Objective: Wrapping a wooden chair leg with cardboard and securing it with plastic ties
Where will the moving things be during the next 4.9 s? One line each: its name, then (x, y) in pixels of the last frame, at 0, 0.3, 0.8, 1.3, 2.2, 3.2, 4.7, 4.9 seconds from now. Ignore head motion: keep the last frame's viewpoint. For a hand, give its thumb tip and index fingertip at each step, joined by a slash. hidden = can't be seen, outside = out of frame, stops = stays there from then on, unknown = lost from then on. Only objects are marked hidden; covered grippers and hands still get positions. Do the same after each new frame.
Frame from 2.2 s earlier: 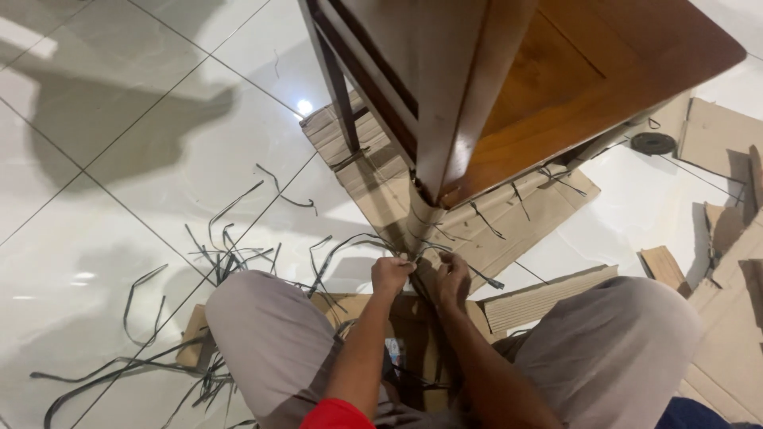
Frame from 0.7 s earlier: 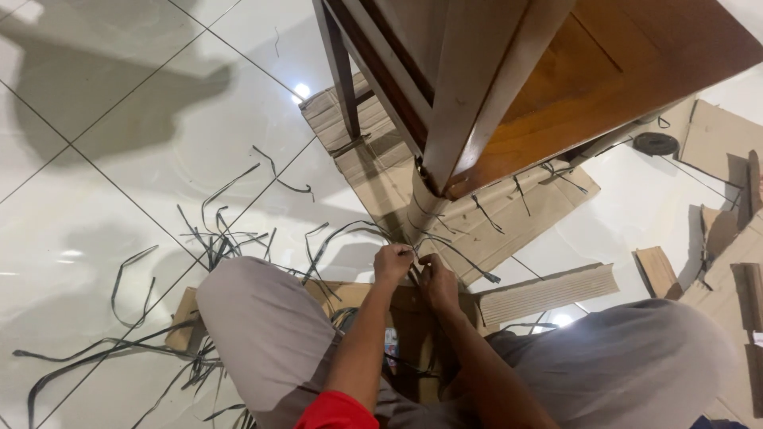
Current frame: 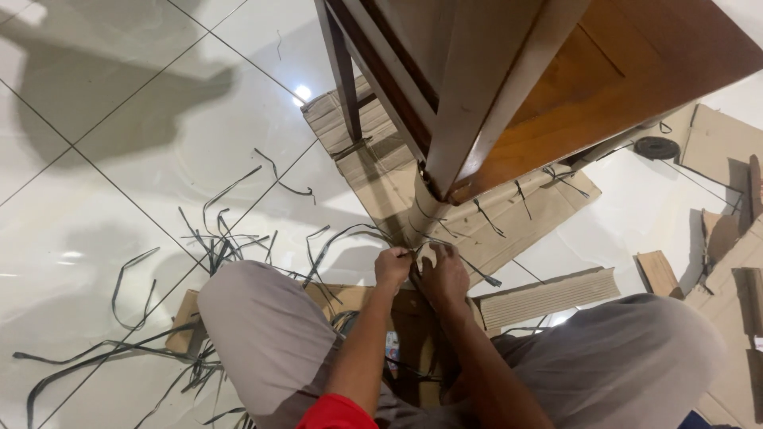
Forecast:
left hand: (408, 252)/(406, 251) (405, 256)/(402, 248) (410, 253)/(408, 252) (403, 260)/(408, 259) (405, 250)/(401, 252) (408, 257)/(410, 247) (381, 224)/(390, 228) (385, 225)/(387, 229)
right hand: (424, 262)/(430, 250) (417, 259)/(419, 253) (419, 262)/(420, 262) (415, 262)/(414, 259) (410, 268)/(412, 262) (416, 262)/(414, 261) (435, 243)/(436, 246) (437, 246)/(434, 247)

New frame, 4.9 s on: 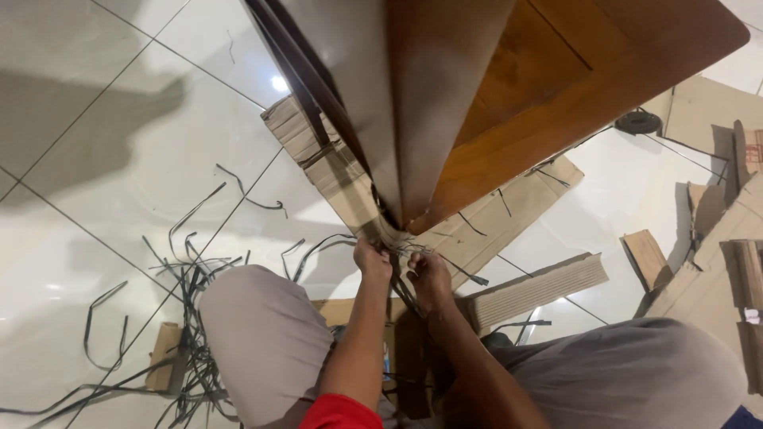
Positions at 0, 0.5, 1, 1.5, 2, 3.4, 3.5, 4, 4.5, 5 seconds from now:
black plastic tie: (401, 256) (406, 257) (400, 259) (403, 277) (391, 279) (391, 268) stops
left hand: (365, 233)/(368, 236) (368, 240)/(372, 229) (373, 241)/(372, 242) (403, 268)/(395, 264) (387, 280)/(388, 276) (391, 260)/(387, 260) (390, 262)/(389, 262) (391, 259)/(389, 260) (386, 261)/(389, 265) (389, 266)/(388, 262)
right hand: (420, 254)/(417, 256) (431, 247)/(433, 256) (415, 266)/(421, 265) (402, 288)/(405, 286) (392, 276)/(395, 277) (391, 276)/(395, 267) (392, 277)/(395, 270) (399, 270)/(405, 268) (397, 281)/(399, 276) (393, 282)/(397, 265)

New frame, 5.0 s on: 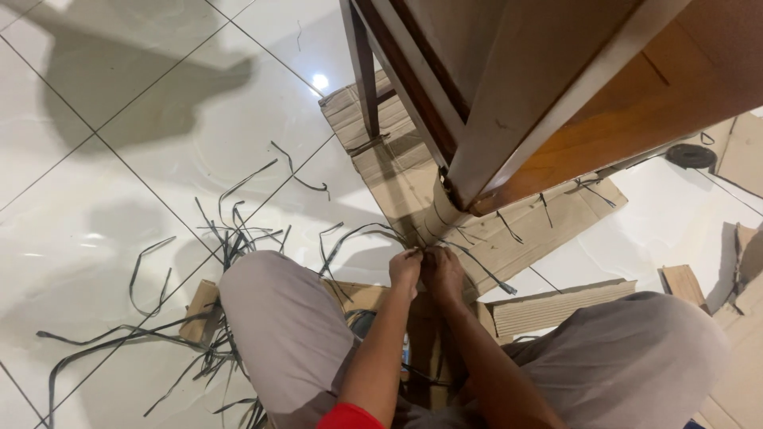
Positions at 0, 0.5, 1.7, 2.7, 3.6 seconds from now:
black plastic tie: (424, 254) (424, 254) (423, 252) (425, 257) (444, 237)
left hand: (420, 251)/(418, 249) (418, 252)/(419, 249) (408, 237)/(407, 240) (413, 237)/(415, 238) (418, 218)/(420, 216)
right hand: (421, 267)/(428, 251) (428, 261)/(429, 252) (438, 257)/(441, 259) (430, 274)/(430, 276) (477, 258)/(474, 246)

